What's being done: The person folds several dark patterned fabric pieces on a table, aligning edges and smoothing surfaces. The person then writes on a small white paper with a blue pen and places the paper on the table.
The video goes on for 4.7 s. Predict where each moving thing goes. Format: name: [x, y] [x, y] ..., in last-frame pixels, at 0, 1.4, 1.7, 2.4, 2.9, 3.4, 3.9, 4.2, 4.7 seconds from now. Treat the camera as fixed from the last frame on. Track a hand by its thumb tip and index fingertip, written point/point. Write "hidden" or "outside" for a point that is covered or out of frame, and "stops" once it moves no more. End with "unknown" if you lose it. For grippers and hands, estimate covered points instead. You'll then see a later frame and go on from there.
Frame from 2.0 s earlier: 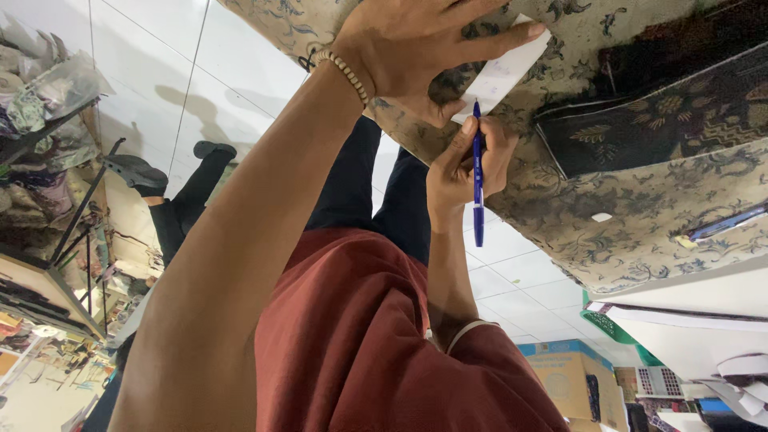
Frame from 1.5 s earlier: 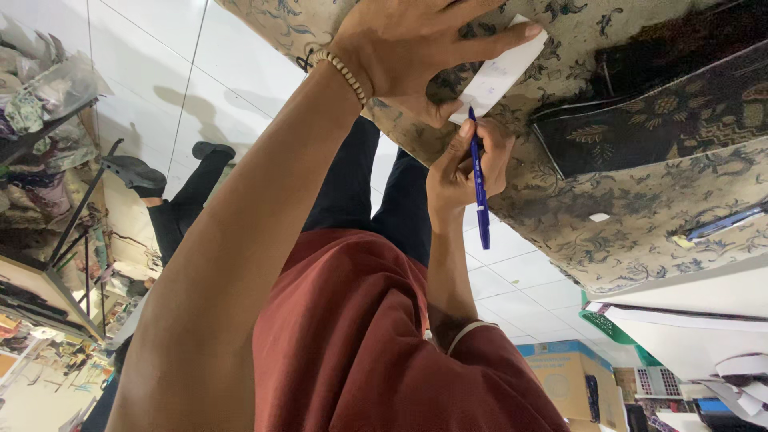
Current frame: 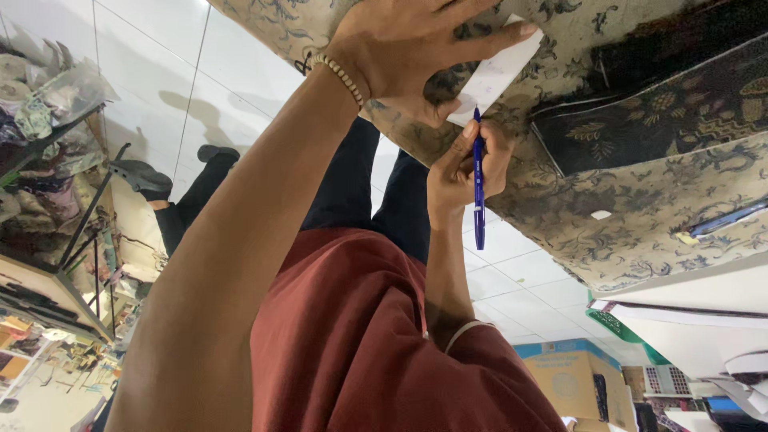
blue pen: [478, 179] [490, 195] [558, 204] [714, 127] stops
small white paper: [494, 72] [494, 72] [494, 72] [463, 78] [467, 86] [456, 158] [614, 216] [632, 214] [626, 190]
metal thread snips: [725, 221] [725, 221] [725, 221] [725, 221] [725, 221] [725, 221] [725, 221] [725, 221] [745, 113]
left hand: [446, 112]/[526, 33] [449, 116]/[526, 44] [459, 110]/[518, 35] [443, 119]/[482, 21] [446, 128]/[484, 37] [454, 161]/[461, 138] [638, 253]/[646, 245] [678, 244]/[681, 230] [664, 218]/[670, 193]
right hand: [473, 123]/[477, 129] [483, 140]/[482, 146] [531, 187]/[521, 184] [456, 97]/[487, 70] [458, 96]/[467, 85] [466, 154]/[505, 140] [626, 242]/[637, 241] [673, 215]/[682, 211] [714, 128]/outside

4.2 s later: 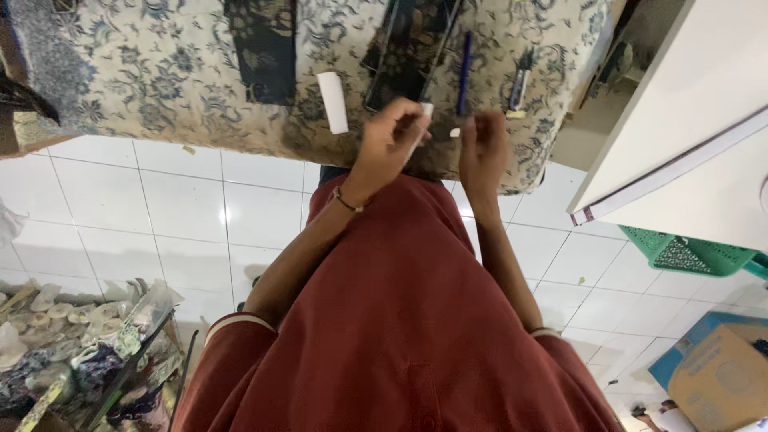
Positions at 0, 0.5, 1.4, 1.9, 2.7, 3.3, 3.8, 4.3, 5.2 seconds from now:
small white paper: [420, 124] [414, 114] [467, 91] [471, 92] [477, 96] [479, 105] [470, 108] [419, 98] [334, 84]
metal thread snips: [521, 84] [531, 62] [510, 85] [491, 106] [496, 110] [492, 116] [483, 117] [483, 99] [526, 62]
left hand: [425, 120]/[428, 115] [414, 112]/[421, 102] [470, 94]/[465, 88] [474, 94]/[471, 86] [480, 95]/[477, 90] [485, 104]/[480, 98] [474, 105]/[471, 100] [431, 87]/[431, 85] [327, 86]/[326, 83]
right hand: [466, 122]/[472, 118] [518, 77]/[544, 57] [486, 117]/[477, 130] [488, 113]/[478, 132] [493, 121]/[481, 138] [492, 125]/[485, 144] [483, 125]/[488, 144] [487, 110]/[481, 129] [518, 55]/[526, 65]

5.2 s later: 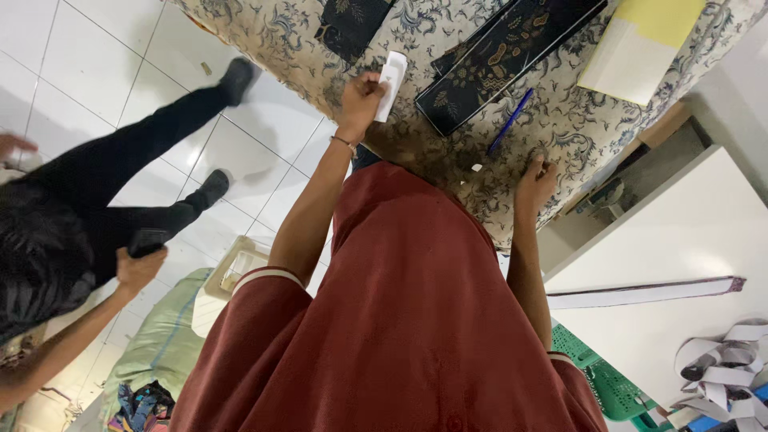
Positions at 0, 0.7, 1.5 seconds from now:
small white paper: [388, 86] [371, 77] [493, 62]
left hand: [384, 84]/[384, 81] [366, 82]/[364, 69] [487, 61]/[484, 42]

